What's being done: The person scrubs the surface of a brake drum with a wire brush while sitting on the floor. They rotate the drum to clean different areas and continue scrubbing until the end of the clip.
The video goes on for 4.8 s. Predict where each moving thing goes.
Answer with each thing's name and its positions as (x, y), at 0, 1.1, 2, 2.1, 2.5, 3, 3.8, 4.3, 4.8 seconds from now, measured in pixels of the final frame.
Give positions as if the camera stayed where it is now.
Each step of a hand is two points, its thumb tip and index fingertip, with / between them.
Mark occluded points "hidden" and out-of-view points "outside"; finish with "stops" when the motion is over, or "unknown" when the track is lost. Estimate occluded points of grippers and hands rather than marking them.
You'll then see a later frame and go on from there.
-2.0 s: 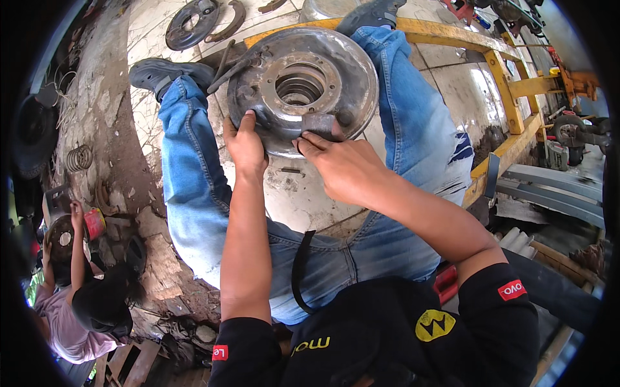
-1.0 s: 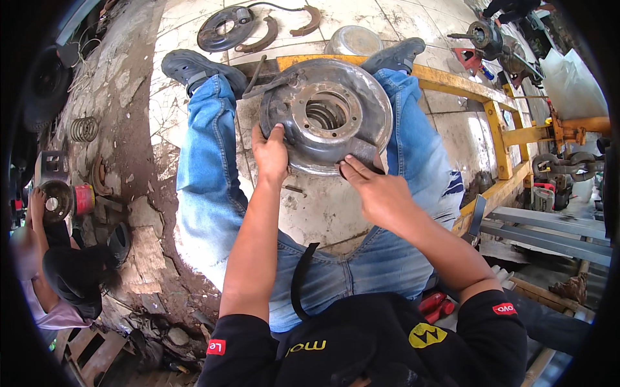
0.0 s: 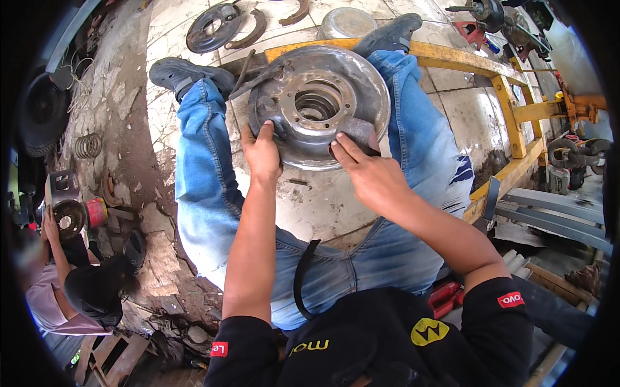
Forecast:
round metal brake backing plate: (319, 104) (315, 100) (331, 95) (323, 100) (326, 101) (323, 103) (328, 102) (320, 100) (282, 101)
dark folded sandpaper piece: (357, 133) (363, 138) (376, 125) (369, 126) (367, 132) (360, 137) (370, 134) (396, 75) (351, 60)
left hand: (268, 120)/(266, 114) (272, 123)/(256, 125) (287, 119)/(270, 122) (281, 123)/(268, 125) (280, 115)/(280, 113) (277, 117)/(272, 118) (278, 121)/(276, 121) (275, 114)/(283, 111) (248, 130)/(239, 118)
right hand: (363, 174)/(340, 145) (358, 172)/(344, 142) (379, 160)/(358, 131) (379, 164)/(349, 137) (368, 169)/(342, 138) (369, 168)/(339, 141) (371, 167)/(351, 139) (397, 88)/(393, 79) (350, 71)/(347, 67)

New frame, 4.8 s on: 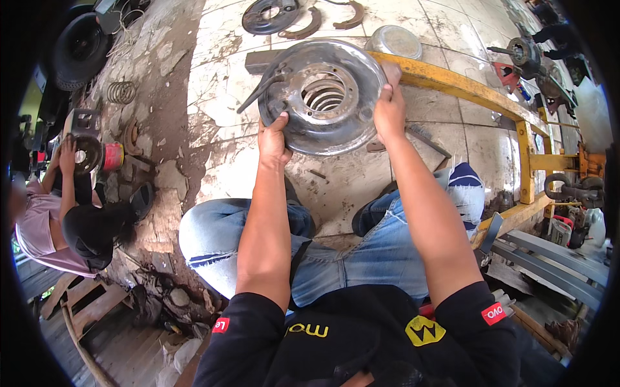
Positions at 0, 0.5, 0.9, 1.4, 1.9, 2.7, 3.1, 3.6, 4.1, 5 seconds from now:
round metal brake backing plate: (323, 96) (350, 103) (361, 109) (326, 97) (298, 89) (303, 90) (303, 89) (305, 86) stops
dark folded sandpaper piece: (390, 74) (421, 92) (429, 126) (392, 84) (347, 95) (324, 119) (322, 127) (333, 98) (321, 121) (338, 95)
left hand: (286, 114)/(280, 102) (309, 115)/(316, 112) (318, 117)/(328, 115) (288, 123)/(295, 118) (283, 124)/(286, 112) (278, 110)/(278, 106) (277, 107)/(280, 102) (280, 107)/(284, 103) (280, 107)/(282, 102) (281, 103)/(283, 98)
right hand: (388, 84)/(386, 80) (413, 98)/(408, 90) (422, 118)/(415, 111) (379, 85)/(377, 84) (354, 108)/(353, 92) (333, 141)/(316, 117) (333, 149)/(317, 126) (352, 121)/(331, 90) (338, 135)/(319, 109) (353, 121)/(332, 89)

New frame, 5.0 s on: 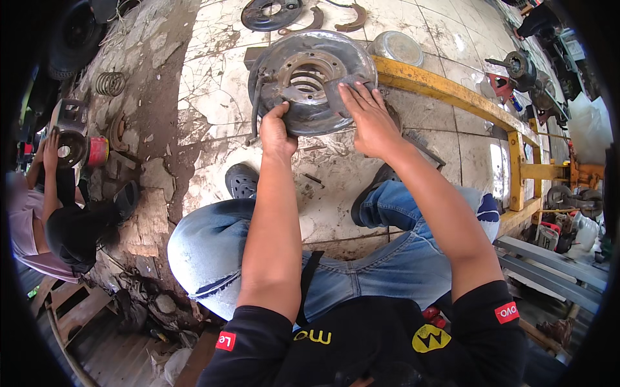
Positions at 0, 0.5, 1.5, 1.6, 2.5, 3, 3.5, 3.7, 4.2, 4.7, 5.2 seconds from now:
round metal brake backing plate: (312, 82) (312, 81) (315, 77) (315, 77) (314, 72) (312, 80) (317, 98) (319, 98) (316, 97) (316, 94) (321, 93)
dark folded sandpaper piece: (347, 96) (333, 115) (336, 118) (346, 106) (338, 108) (335, 117) (349, 121) (340, 134) (340, 134) (346, 128) (365, 121)
left hand: (285, 100)/(286, 95) (278, 90)/(277, 94) (283, 89)/(284, 90) (283, 89)/(285, 91) (282, 86)/(286, 88) (281, 97)/(289, 94) (281, 114)/(284, 111) (285, 110)/(288, 108) (278, 111)/(278, 108) (281, 109)/(282, 106) (285, 109)/(289, 107)
right hand: (359, 124)/(341, 89) (341, 136)/(330, 113) (342, 127)/(333, 102) (344, 126)/(336, 100) (349, 120)/(331, 95) (341, 131)/(325, 108) (355, 139)/(343, 111) (351, 149)/(336, 122) (356, 147)/(336, 120) (365, 144)/(336, 118) (374, 144)/(355, 110)

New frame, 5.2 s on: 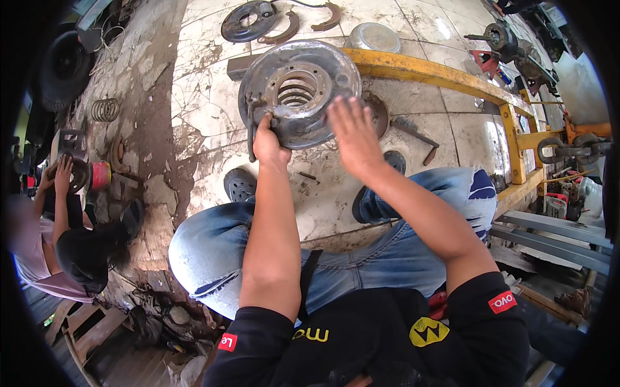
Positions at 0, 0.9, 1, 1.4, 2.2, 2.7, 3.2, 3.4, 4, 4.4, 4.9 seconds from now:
round metal brake backing plate: (299, 93) (291, 94) (302, 93) (288, 97) (289, 95) (290, 97) (289, 94) (289, 92) (287, 92) stops
dark folded sandpaper piece: (343, 112) (375, 106) (381, 121) (348, 112) (349, 71) (348, 89) (342, 104) (351, 76) (350, 88) (344, 81) (342, 72)
left hand: (267, 113)/(272, 110) (240, 91)/(237, 99) (251, 88)/(252, 98) (241, 98)/(227, 111) (257, 95)/(227, 112) (258, 97)/(225, 114) (256, 93)/(234, 110) (256, 95)/(230, 114) (256, 94)/(232, 113) (257, 92)/(236, 110) (253, 95)/(230, 113)
right hand: (355, 133)/(331, 102) (360, 135)/(364, 96) (368, 133)/(375, 110) (329, 116)/(350, 106) (328, 76)/(354, 61) (328, 98)/(351, 84) (325, 107)/(350, 92) (332, 75)/(356, 70) (329, 95)/(354, 82) (326, 101)/(350, 81) (324, 89)/(348, 71)

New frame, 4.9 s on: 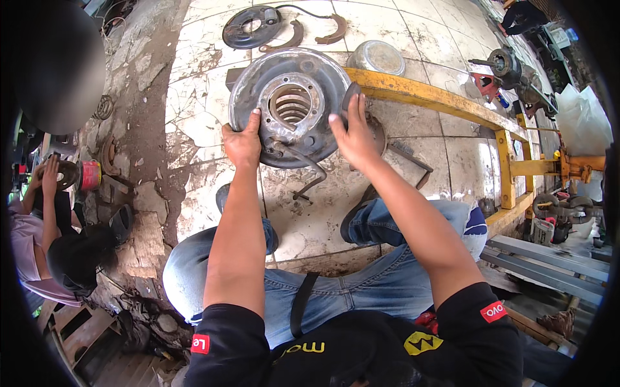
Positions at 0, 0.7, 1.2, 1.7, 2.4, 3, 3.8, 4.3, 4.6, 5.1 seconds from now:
round metal brake backing plate: (292, 106) (299, 104) (297, 105) (298, 106) (298, 106) (299, 104) (300, 104) (297, 105) (305, 101) (302, 99)
dark folded sandpaper piece: (352, 98) (364, 108) (360, 106) (361, 130) (341, 128) (357, 109) (348, 135) (337, 127) (341, 136) (347, 128)
left hand: (257, 111)/(232, 126) (265, 106)/(234, 119) (273, 101)/(229, 114) (272, 99)/(229, 108) (271, 101)/(231, 109) (272, 98)/(230, 105) (273, 98)/(231, 106) (252, 97)/(223, 109) (270, 131)/(265, 142) (262, 121)/(254, 131)
right hand: (332, 115)/(357, 96) (350, 115)/(366, 97) (335, 138)/(342, 102) (352, 168)/(348, 133) (333, 161)/(328, 124) (346, 142)/(340, 107) (345, 168)/(333, 137) (341, 158)/(325, 138) (337, 166)/(325, 141) (355, 148)/(330, 127)

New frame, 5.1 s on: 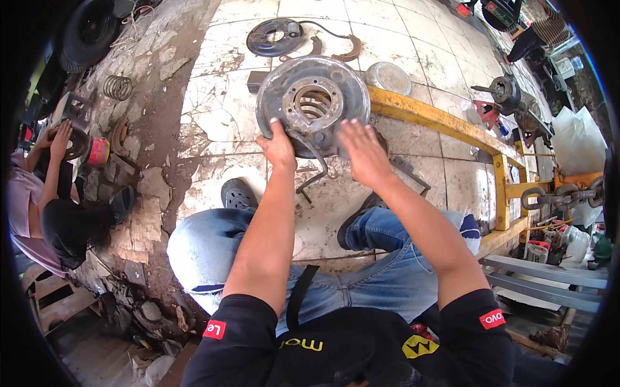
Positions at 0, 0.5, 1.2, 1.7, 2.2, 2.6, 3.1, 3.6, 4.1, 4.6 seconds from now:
dark folded sandpaper piece: (353, 134) (349, 137) (343, 149) (342, 137) (369, 109) (353, 132) (369, 111) stops
left hand: (274, 120)/(265, 131) (287, 120)/(269, 125) (283, 121)/(267, 126) (283, 119)/(267, 125) (282, 120)/(265, 125) (282, 120)/(264, 127) (282, 119)/(264, 125) (286, 121)/(269, 124) (276, 113)/(255, 122) (266, 124)/(270, 121)
right hand: (358, 153)/(337, 132) (362, 155)/(339, 133) (360, 161)/(335, 139) (360, 153)/(331, 135) (376, 135)/(355, 107) (369, 153)/(339, 136) (372, 142)/(344, 117) (379, 142)/(351, 122) (375, 143)/(356, 118) (365, 132)/(351, 113)

